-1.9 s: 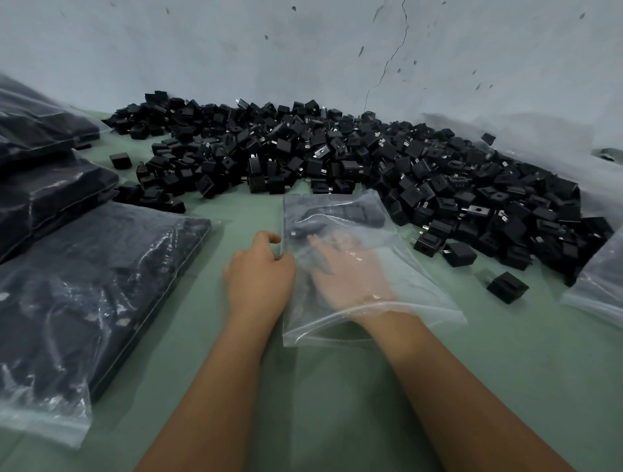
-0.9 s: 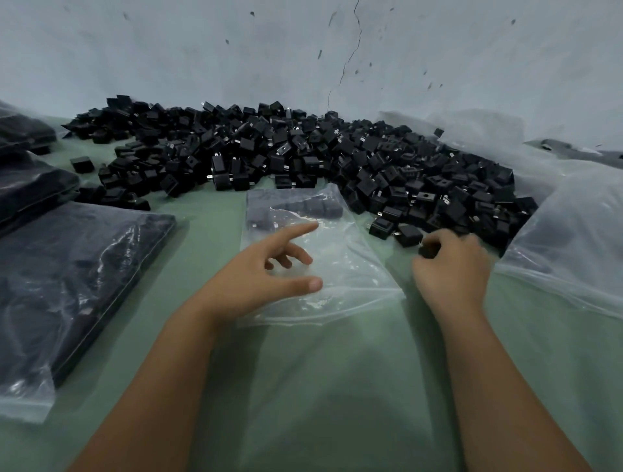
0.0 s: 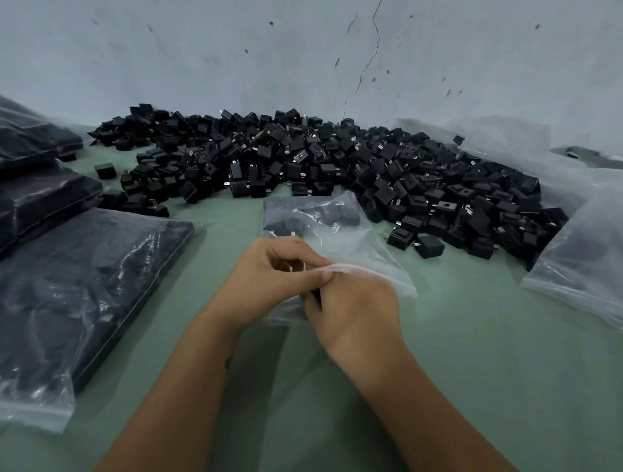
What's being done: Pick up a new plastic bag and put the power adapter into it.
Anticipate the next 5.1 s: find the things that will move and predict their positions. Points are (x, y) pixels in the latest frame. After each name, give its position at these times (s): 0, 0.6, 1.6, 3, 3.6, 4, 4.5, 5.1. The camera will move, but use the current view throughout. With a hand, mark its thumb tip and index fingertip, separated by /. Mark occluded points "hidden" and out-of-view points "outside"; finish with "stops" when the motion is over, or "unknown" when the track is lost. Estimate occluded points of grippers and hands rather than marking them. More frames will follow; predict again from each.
clear zip bag being filled: (329, 248) (331, 248) (325, 262) (328, 261) (315, 259) (312, 252) (321, 250) (324, 260)
black power adapter: (315, 294) (317, 295) (318, 254) hidden hidden hidden hidden hidden
black power adapter: (429, 246) (429, 246) (429, 246) (428, 250) (349, 235) (326, 283) (310, 287) (326, 279)
left hand: (334, 273)/(334, 264) (333, 280)/(335, 268) (237, 227)/(263, 229) (338, 295)/(340, 266) (335, 296)/(341, 292) (313, 285)/(322, 279) (321, 264)/(321, 262) (281, 233)/(306, 233)
right hand: (303, 275)/(302, 273) (311, 286)/(307, 280) (312, 275)/(315, 255) (413, 256)/(417, 230) (346, 251)/(349, 220) (326, 286)/(322, 269) (309, 286)/(309, 273) (325, 279)/(336, 301)

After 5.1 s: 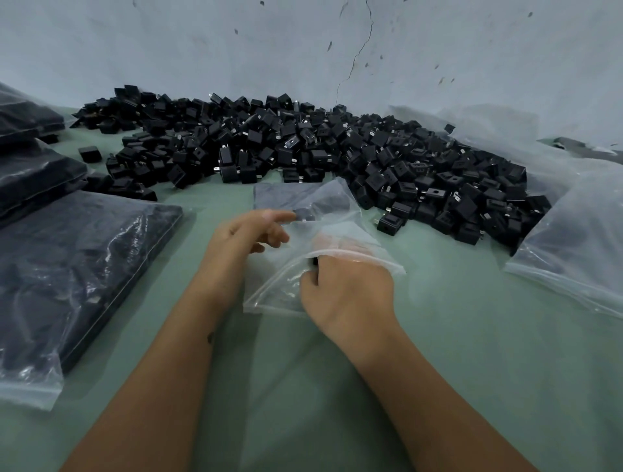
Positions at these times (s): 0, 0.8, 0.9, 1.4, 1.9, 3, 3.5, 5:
clear zip bag being filled: (313, 243) (312, 250) (312, 250) (293, 235) (315, 251) (319, 250) (312, 223) (313, 234)
black power adapter: (315, 263) (306, 235) (304, 234) hidden hidden hidden hidden hidden
black power adapter: (390, 224) (390, 224) (390, 224) (390, 224) (390, 224) (439, 217) (286, 257) (289, 273)
left hand: (270, 215)/(295, 217) (244, 205)/(269, 203) (247, 206)/(272, 203) (302, 264)/(306, 264) (298, 267)/(309, 260) (326, 278)/(326, 238) (280, 251)/(291, 243) (300, 234)/(302, 232)
right hand: (314, 262)/(325, 284) (309, 249)/(317, 246) (306, 253)/(316, 244) (289, 224)/(306, 254) (373, 241)/(376, 210) (428, 217)/(451, 198) (290, 255)/(287, 238) (286, 281)/(296, 271)

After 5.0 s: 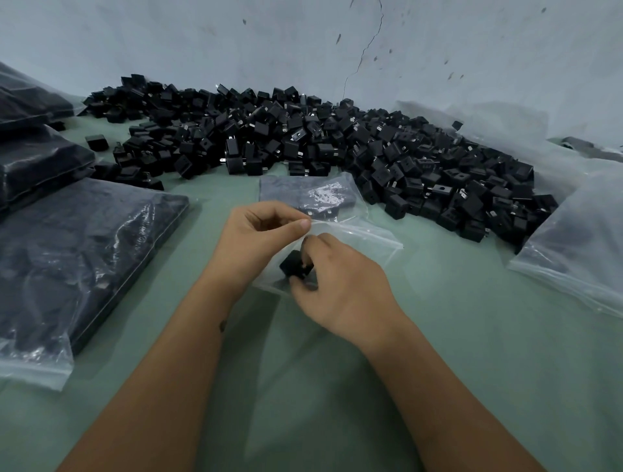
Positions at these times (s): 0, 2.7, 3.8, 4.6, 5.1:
clear zip bag being filled: (319, 226) (323, 235) (327, 240) (329, 211) (325, 219)
black power adapter: (396, 206) (396, 206) (401, 204) (285, 238) (302, 253)
left hand: (307, 225)/(308, 223) (329, 264)/(323, 269) (326, 245)/(334, 244) (287, 252)/(305, 247) (309, 223)/(316, 216)
right hand: (291, 272)/(302, 262) (324, 232)/(341, 224) (398, 206)/(388, 202) (285, 253)/(292, 213) (315, 278)/(307, 244)

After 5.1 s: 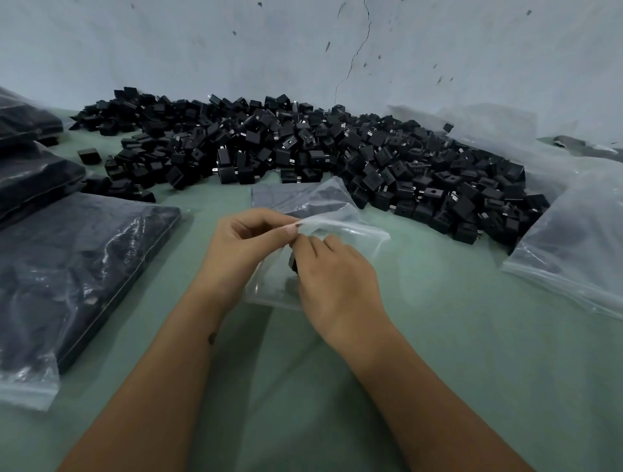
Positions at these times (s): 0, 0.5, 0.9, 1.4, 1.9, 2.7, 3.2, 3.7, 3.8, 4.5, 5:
clear zip bag being filled: (311, 229) (308, 244) (310, 246) (308, 249) (304, 252) (316, 254) (314, 253) (315, 253) (315, 253) (319, 224) (311, 243)
black power adapter: (294, 262) (283, 263) (263, 262) (260, 247) hidden hidden hidden hidden hidden hidden hidden
black power adapter: (465, 233) (465, 233) (465, 233) (465, 233) (465, 233) (460, 235) (457, 237) (432, 239) (432, 229) (266, 263) (298, 272)
left hand: (298, 232)/(304, 225) (221, 229)/(233, 217) (237, 241)/(241, 226) (242, 237)/(239, 223) (241, 241)/(244, 231) (283, 248)/(296, 249) (285, 249)/(295, 248) (283, 254)/(295, 253) (293, 252)/(300, 253) (277, 299)/(283, 304) (297, 221)/(304, 232)
right hand: (307, 286)/(297, 253) (295, 275)/(296, 285) (273, 270)/(263, 269) (262, 256)/(253, 245) (386, 212)/(375, 213) (430, 246)/(444, 219) (451, 238)/(447, 231) (433, 245)/(442, 224) (433, 240)/(446, 211) (254, 267)/(266, 250) (290, 262)/(306, 274)

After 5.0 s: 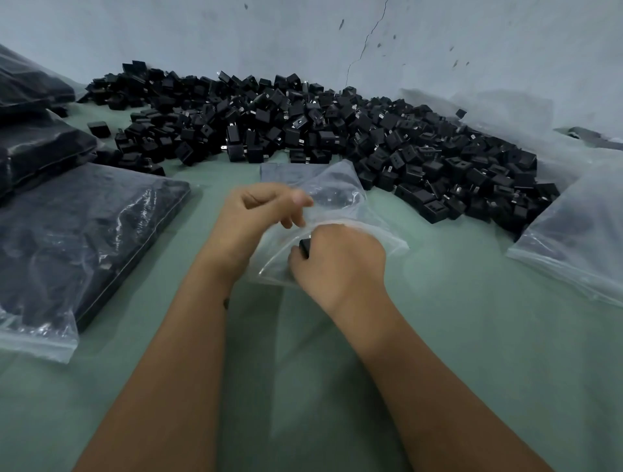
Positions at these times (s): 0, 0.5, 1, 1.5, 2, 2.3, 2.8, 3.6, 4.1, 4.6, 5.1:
clear zip bag being filled: (321, 216) (313, 220) (317, 223) (318, 227) (318, 226) (302, 212) (326, 229) (323, 227) (323, 227) (320, 228) (313, 202)
black power adapter: (434, 211) (434, 211) (434, 211) (434, 211) (434, 211) (434, 211) (434, 211) (422, 213) (424, 227) (407, 154) (295, 242)
left hand: (307, 194)/(314, 207) (212, 180)/(242, 181) (236, 184)/(255, 182) (251, 189)/(266, 185) (285, 222)/(297, 213) (286, 229)/(296, 220) (317, 222)/(321, 220) (345, 257)/(340, 227) (343, 262)/(335, 230) (315, 242)/(323, 241) (284, 220)/(283, 230)
right hand: (298, 238)/(314, 250) (303, 252)/(317, 267) (314, 247)/(310, 258) unknown

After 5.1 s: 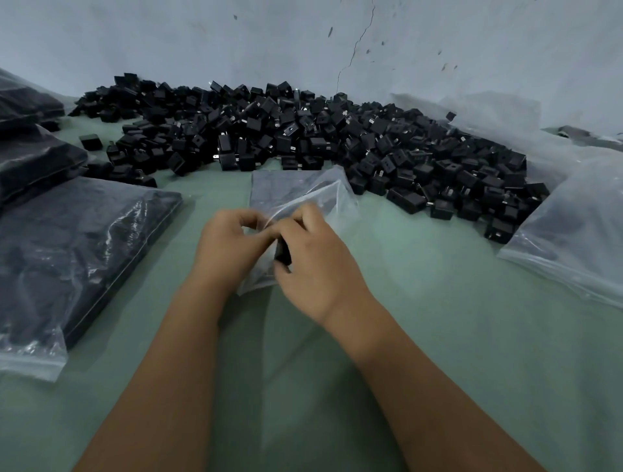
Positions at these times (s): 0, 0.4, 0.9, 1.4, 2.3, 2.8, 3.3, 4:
clear zip bag being filled: (304, 209) (312, 220) (309, 228) (308, 231) (308, 234) (309, 235) (298, 214) (314, 235)
black power adapter: (283, 251) (303, 258) (306, 254) (305, 241) hidden hidden hidden hidden
stack of empty clear bags: (571, 231) (571, 231) (571, 231) (571, 231) (571, 231) (571, 231) (571, 231) outside
left hand: (276, 228)/(274, 238) (311, 232)/(311, 231) (237, 184)/(274, 198) (220, 190)/(252, 195) (231, 194)/(257, 198) (272, 204)/(295, 204) (301, 244)/(323, 253) (305, 250)/(316, 242)
right hand: (278, 256)/(270, 230) (298, 250)/(304, 247) (301, 244)/(311, 238) (309, 250)/(303, 234) unknown

